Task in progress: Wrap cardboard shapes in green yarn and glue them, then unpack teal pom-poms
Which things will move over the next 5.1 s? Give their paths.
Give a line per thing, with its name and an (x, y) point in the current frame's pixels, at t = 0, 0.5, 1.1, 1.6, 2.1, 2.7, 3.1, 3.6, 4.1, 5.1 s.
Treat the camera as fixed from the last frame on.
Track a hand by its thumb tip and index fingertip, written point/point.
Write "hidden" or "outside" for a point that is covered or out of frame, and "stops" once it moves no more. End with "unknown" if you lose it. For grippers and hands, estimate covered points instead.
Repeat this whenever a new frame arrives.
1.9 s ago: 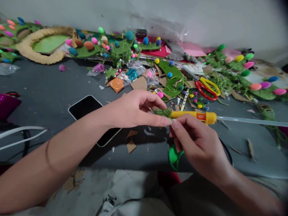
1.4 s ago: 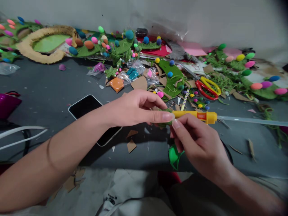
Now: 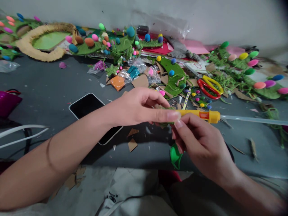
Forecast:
small green yarn-wrapped star: (165, 116) (165, 113) (163, 116) (165, 113) (165, 110) (164, 116) (165, 113) (166, 115) (163, 116) (166, 117)
left hand: (180, 117)/(170, 113) (176, 121)/(170, 112) (182, 106)/(171, 112) (178, 111)/(173, 110) (175, 115)/(171, 109) (177, 104)/(169, 109) (172, 90)/(169, 104) (163, 109)/(166, 108) (161, 103)/(157, 107) (150, 79)/(153, 77)

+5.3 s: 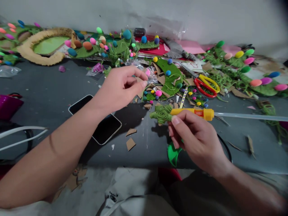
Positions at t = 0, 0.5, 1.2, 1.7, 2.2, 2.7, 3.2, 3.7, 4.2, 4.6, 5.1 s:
left hand: (147, 84)/(150, 79) (152, 96)/(164, 87) (172, 117)/(160, 115) (172, 115)/(159, 115) (172, 113)/(158, 116) (173, 114)/(159, 116) (172, 116)/(159, 115) (174, 106)/(155, 117) (167, 120)/(161, 121) (168, 99)/(161, 113) (159, 98)/(152, 98)

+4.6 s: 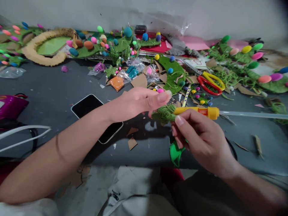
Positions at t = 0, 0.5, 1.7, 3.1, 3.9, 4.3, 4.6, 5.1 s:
small green yarn-wrapped star: (165, 114) (165, 114) (161, 115) (166, 122) (174, 116) (169, 117) (158, 129) (157, 137)
left hand: (170, 97)/(163, 112) (160, 97)/(153, 96) (162, 106)/(153, 109) (169, 112)/(157, 117) (164, 139)/(152, 140) (86, 146)/(85, 134) (106, 156)/(100, 130) (148, 147)/(150, 134)
right hand: (175, 119)/(179, 132) (176, 119)/(178, 131) (172, 118)/(169, 132) (175, 119)/(168, 138) (188, 118)/(177, 139) (179, 123)/(169, 133) (166, 137)/(158, 126) (169, 145)/(164, 134)

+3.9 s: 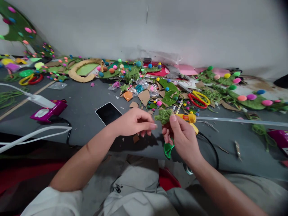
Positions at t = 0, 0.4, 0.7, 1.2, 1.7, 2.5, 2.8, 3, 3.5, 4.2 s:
small green yarn-wrapped star: (164, 116) (161, 116) (155, 127) (154, 131) (155, 131) (162, 121) (151, 107) (149, 89) (152, 85) (153, 88)
red and yellow scissors: (195, 97) (195, 97) (195, 97) (195, 97) (195, 97) (195, 97) (195, 97) (195, 97) (194, 98) (205, 87)
left hand: (157, 129)/(150, 132) (109, 133)/(110, 124) (121, 140)/(120, 122) (148, 136)/(149, 129) (147, 130)/(145, 133) (160, 129)/(157, 120) (148, 112)/(145, 107) (145, 91)/(145, 87) (150, 88)/(149, 86) (150, 90)/(149, 88)
right hand: (170, 116)/(166, 131) (165, 119)/(162, 128) (160, 132)/(156, 125) (162, 137)/(158, 129) (163, 137)/(159, 130) (160, 127)/(162, 129) (188, 170)/(193, 173) (218, 113)/(217, 121) (198, 99)/(200, 96) (199, 96)/(202, 93)

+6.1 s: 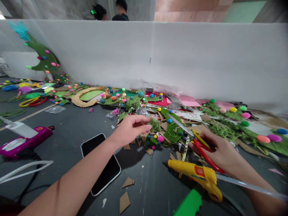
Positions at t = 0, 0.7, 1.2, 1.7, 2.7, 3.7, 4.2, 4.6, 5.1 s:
red and yellow scissors: (194, 137) (187, 140) (186, 141) (186, 141) (193, 137) (187, 141) stops
left hand: (153, 127)/(151, 124) (156, 130)/(152, 129) (156, 131)/(153, 130) (157, 133)/(154, 132) (156, 131)/(153, 131) (153, 124)/(151, 118) (153, 126)/(152, 119) stops
right hand: (191, 148)/(199, 148) (184, 151)/(190, 150) (184, 152)/(189, 151) (184, 152)/(187, 151) (187, 144)/(199, 147) (185, 150)/(193, 151) (185, 150)/(191, 152) (185, 149)/(193, 153) (186, 148)/(193, 153)

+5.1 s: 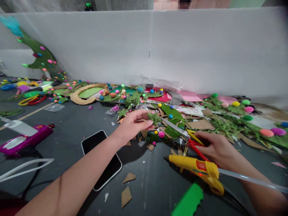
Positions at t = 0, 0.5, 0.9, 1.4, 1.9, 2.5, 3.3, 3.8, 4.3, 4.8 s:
small green yarn-wrapped star: (154, 118) (154, 117) (147, 117) (144, 115) (143, 115) (143, 112) (159, 134) (133, 126) (131, 141) (134, 144)
red and yellow scissors: (188, 136) (198, 129) (207, 125) (214, 127) (216, 122) (213, 124) (216, 131) (229, 138) stops
gray yarn-wrapped crescent: (176, 97) (176, 97) (176, 97) (176, 97) (176, 97) (176, 97) (176, 97) (177, 91) (192, 83) hidden
left hand: (155, 122)/(154, 117) (153, 121)/(152, 114) (148, 120)/(147, 113) (145, 121)/(144, 114) (148, 122)/(149, 111) (143, 118)/(147, 106) (164, 145)/(165, 131) (139, 133)/(139, 121) (136, 150)/(136, 135) (143, 151)/(140, 136)
right hand: (188, 143)/(194, 148) (192, 136)/(203, 139) (203, 130)/(211, 135) (214, 135)/(222, 134) (212, 128)/(216, 129) (213, 131)/(218, 129) (216, 133)/(219, 128) (174, 104)/(173, 99) (199, 74)/(200, 73) unknown

